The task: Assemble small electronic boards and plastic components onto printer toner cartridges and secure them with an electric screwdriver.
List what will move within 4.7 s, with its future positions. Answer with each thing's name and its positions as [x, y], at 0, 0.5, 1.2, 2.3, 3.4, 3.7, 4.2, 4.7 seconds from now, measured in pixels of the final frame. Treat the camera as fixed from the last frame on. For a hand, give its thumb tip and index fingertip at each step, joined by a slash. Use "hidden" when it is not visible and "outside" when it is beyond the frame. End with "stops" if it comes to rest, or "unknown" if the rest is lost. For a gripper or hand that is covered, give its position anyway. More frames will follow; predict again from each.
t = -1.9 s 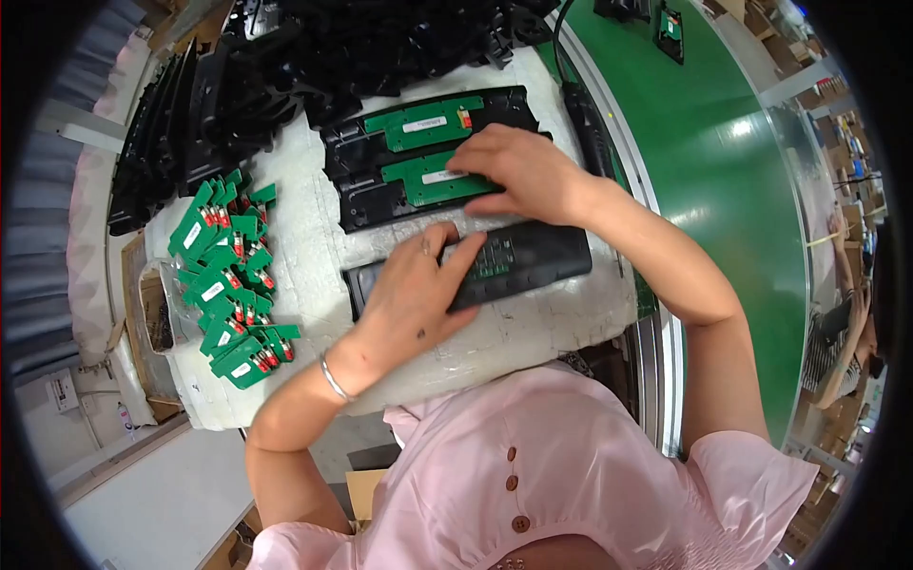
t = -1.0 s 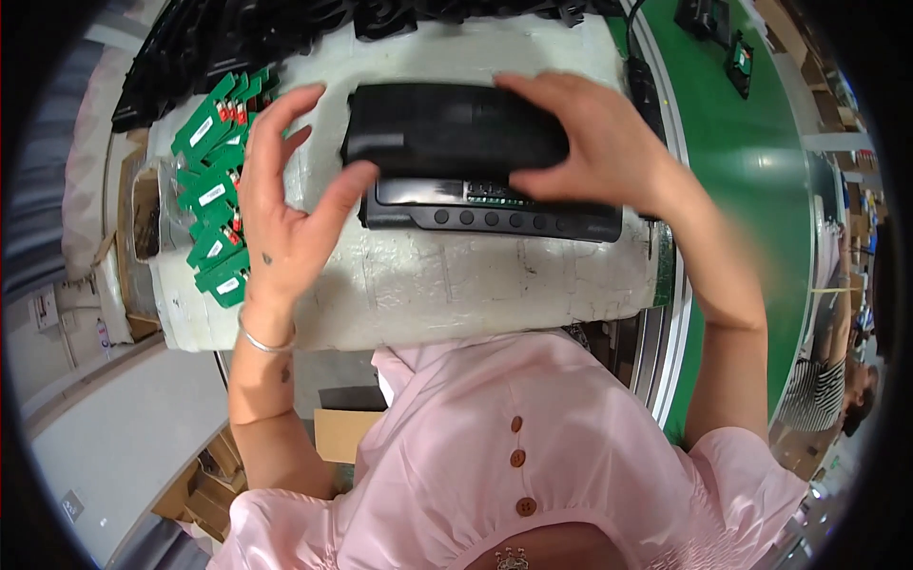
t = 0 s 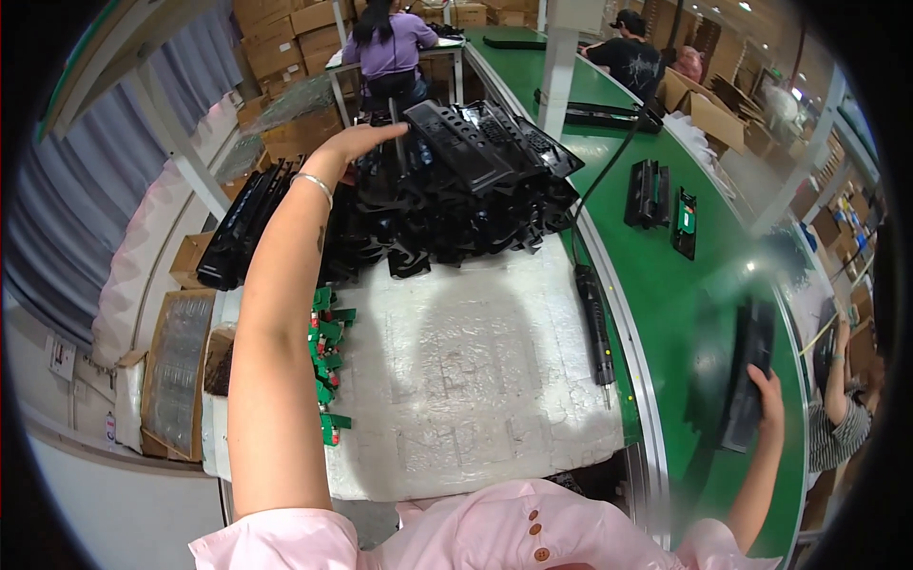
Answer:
black panel with fitted board: [746, 385] [761, 463] hidden hidden hidden hidden hidden hidden
pair of black panels with fitted boards: [750, 363] [764, 456] [778, 465] stops
black plastic button panel: hidden [378, 169] [459, 307] [507, 439] [508, 446] [497, 448] [490, 457] [490, 457]
black plastic button panel: hidden hidden [457, 284] [495, 383] [491, 409] [493, 407] [485, 419] [485, 419]
black plastic button panel: hidden hidden [459, 263] [469, 344] [474, 367] [485, 361] [481, 372] [481, 372]
left hand: [398, 120]/[379, 136] [385, 141]/[380, 142] [441, 301]/[454, 276] [514, 403]/[521, 364] [496, 461]/[507, 420] [446, 422]/[434, 360] [456, 217]/[440, 158] [432, 152]/[441, 128]
right hand: [753, 366]/[751, 362] [780, 432]/[790, 442] [648, 354]/[660, 308] [538, 338]/[533, 324] [491, 338]/[491, 328] [541, 310]/[536, 292] [710, 273]/[744, 257] [617, 300]/[626, 262]

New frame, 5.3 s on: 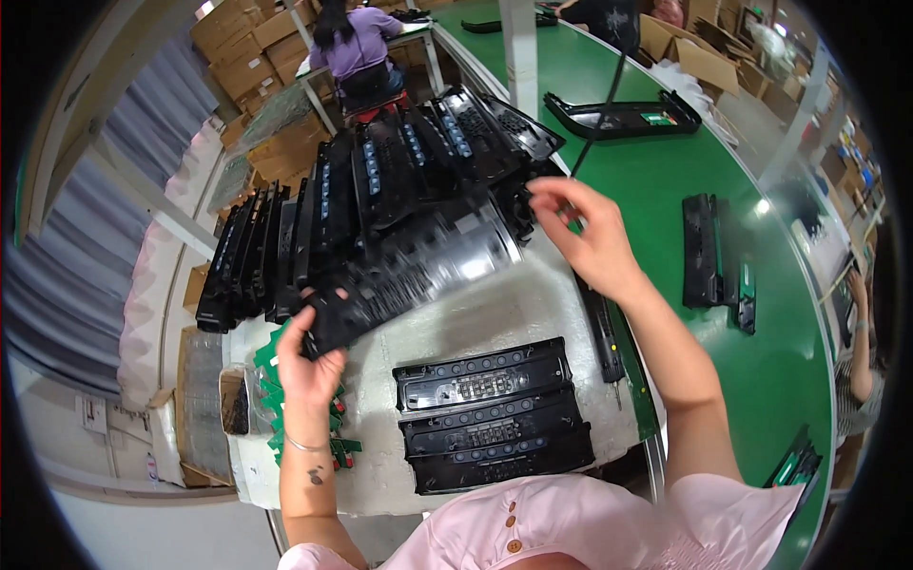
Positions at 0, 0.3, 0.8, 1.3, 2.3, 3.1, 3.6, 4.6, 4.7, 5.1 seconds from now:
black plastic button panel: [414, 274] [430, 311] [228, 248] [232, 252] [244, 249] hidden hidden hidden hidden hidden
black plastic button panel: [471, 135] [471, 135] [471, 135] [471, 138] [486, 321] [464, 328] [454, 329] [462, 335] [455, 338] [471, 332]
left hand: [302, 311]/[315, 286] [339, 324]/[348, 312] [230, 302]/[231, 288] [242, 275]/[214, 257] [451, 327]/[465, 317] [448, 333]/[448, 302] [393, 359]/[374, 328] [409, 338]/[399, 315] [404, 344]/[396, 324] [398, 446]/[397, 427]
right hand: [545, 210]/[538, 183] [517, 198]/[508, 167] [549, 209]/[540, 179] [545, 180]/[532, 153] [516, 408]/[493, 405] [743, 213]/[738, 193] [516, 300]/[515, 279] [554, 363]/[558, 323] [544, 368]/[549, 328] [551, 310]/[538, 294]

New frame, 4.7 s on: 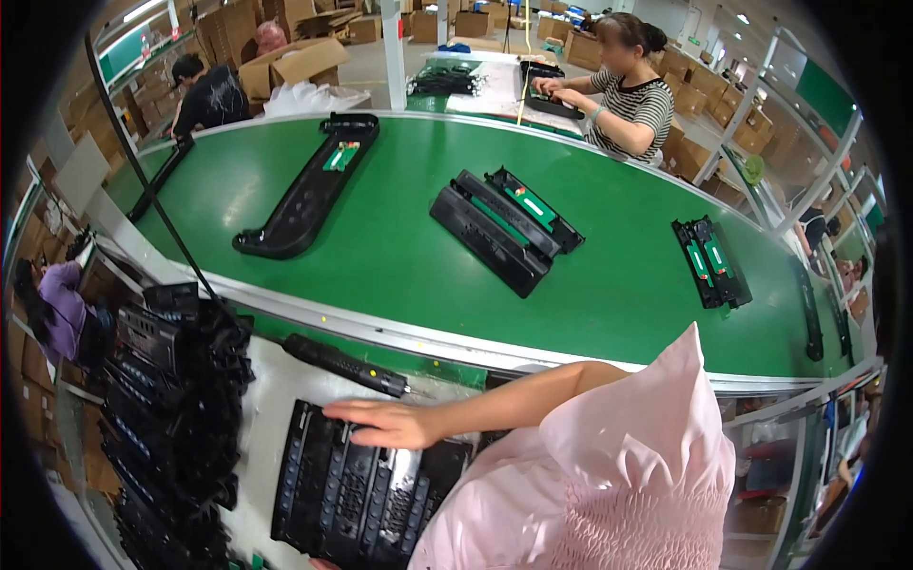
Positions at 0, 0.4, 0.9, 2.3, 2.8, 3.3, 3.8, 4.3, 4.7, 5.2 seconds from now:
green circuit board: hidden hidden outside outside outside [280, 545] [296, 481] stops
green circuit board: hidden hidden hidden hidden hidden hidden [272, 560] [274, 560] [272, 561] [278, 536]
left hand: [284, 519]/[268, 511] outside outside outside outside [277, 543]/[256, 517] [278, 557]/[255, 539] [280, 559]/[256, 538] [286, 562]/[253, 538] [310, 559]/[278, 521]
right hand: [356, 440]/[329, 411] [302, 410]/[288, 406] outside outside outside [278, 499]/[248, 487] [325, 462]/[300, 464] [321, 447]/[304, 444] [315, 451]/[301, 451] [312, 528]/[274, 518]

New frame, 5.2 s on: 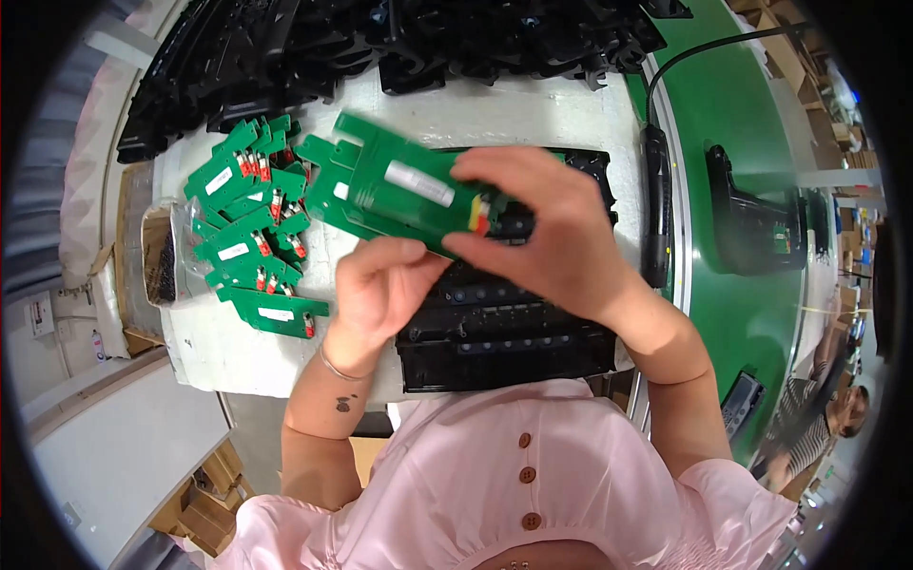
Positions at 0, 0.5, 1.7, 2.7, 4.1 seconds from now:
green circuit board: [417, 182] [510, 240] hidden [513, 229] [513, 229]
green circuit board: [364, 199] [357, 183] [378, 218] [548, 271] [503, 297]
green circuit board: hidden [327, 182] [354, 210] [410, 203] [353, 326]
left hand: [410, 247]/[434, 171] [379, 186]/[368, 140] [388, 239]/[421, 174] [372, 182]/[419, 155] [399, 333]/[407, 294]
right hand: [472, 235]/[472, 175] [559, 271]/[549, 239] [440, 302]/[457, 241] [578, 305]/[580, 272] [559, 316]/[551, 300]

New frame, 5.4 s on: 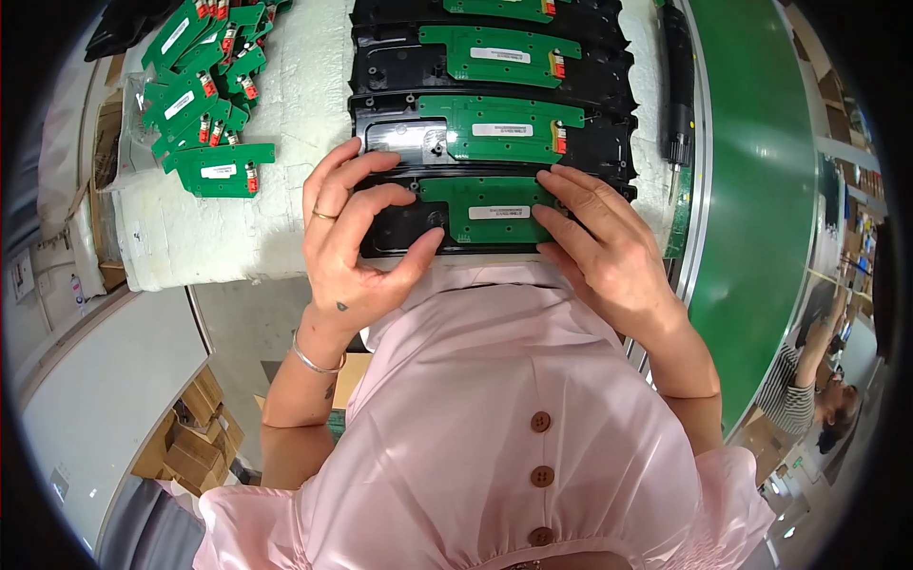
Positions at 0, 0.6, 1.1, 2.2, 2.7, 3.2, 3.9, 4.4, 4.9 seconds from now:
black plastic button panel: [478, 217] [486, 214] [504, 210] stops
black corded electric screwdriver: [678, 85] [678, 85] [678, 85] [678, 85] [708, 100] [784, 69] [772, 76] [783, 85] hidden
handful of small black screws: hidden hidden hidden hidden hidden hidden [491, 55] [465, 78] [498, 72]
left hand: [424, 230]/[405, 197] [461, 254]/[446, 214] [151, 108]/[141, 99] unknown
right hand: [558, 245]/[553, 210] [574, 235]/[569, 211] [618, 224]/[632, 228] [663, 65]/[712, 56] [671, 67]/[671, 56] [709, 46]/[731, 17] [699, 50]/[733, 32] [706, 49]/[741, 38] unknown

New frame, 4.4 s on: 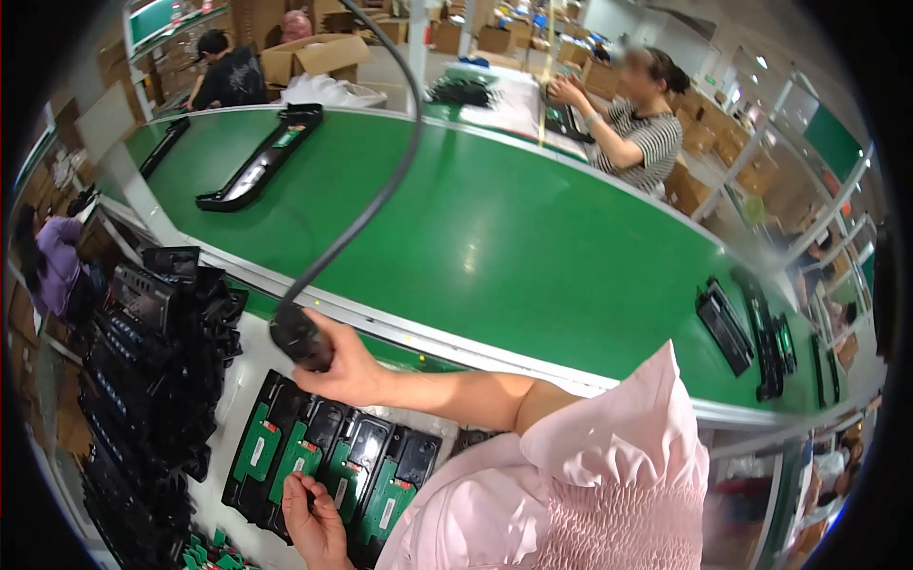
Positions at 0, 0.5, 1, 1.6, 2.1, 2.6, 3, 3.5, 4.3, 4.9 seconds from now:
black corded electric screwdriver: [304, 342] [373, 374] [363, 416] [205, 419] [177, 433] [170, 444] [165, 490] [186, 505] [162, 442] [193, 487]
handful of small black screws: [311, 502] [310, 489] [317, 480] [325, 467] [298, 488] [296, 492] [290, 495] [290, 493] [287, 495] [281, 498]
left hand: [284, 482]/[292, 471] [277, 465]/[288, 453] [283, 468]/[292, 442] [288, 452]/[321, 428] [285, 469]/[296, 457] [278, 477]/[281, 464] [267, 483]/[271, 472] [258, 482]/[275, 461] [276, 478]/[278, 464] [256, 488]/[262, 476]
right hand: [297, 371]/[285, 329] [339, 460]/[293, 405] [320, 486]/[279, 440] [235, 374]/[206, 338] [191, 397]/[176, 379] [188, 415]/[179, 405] [183, 443]/[154, 422] [203, 479]/[168, 454] [176, 407]/[172, 400] [196, 484]/[152, 466]

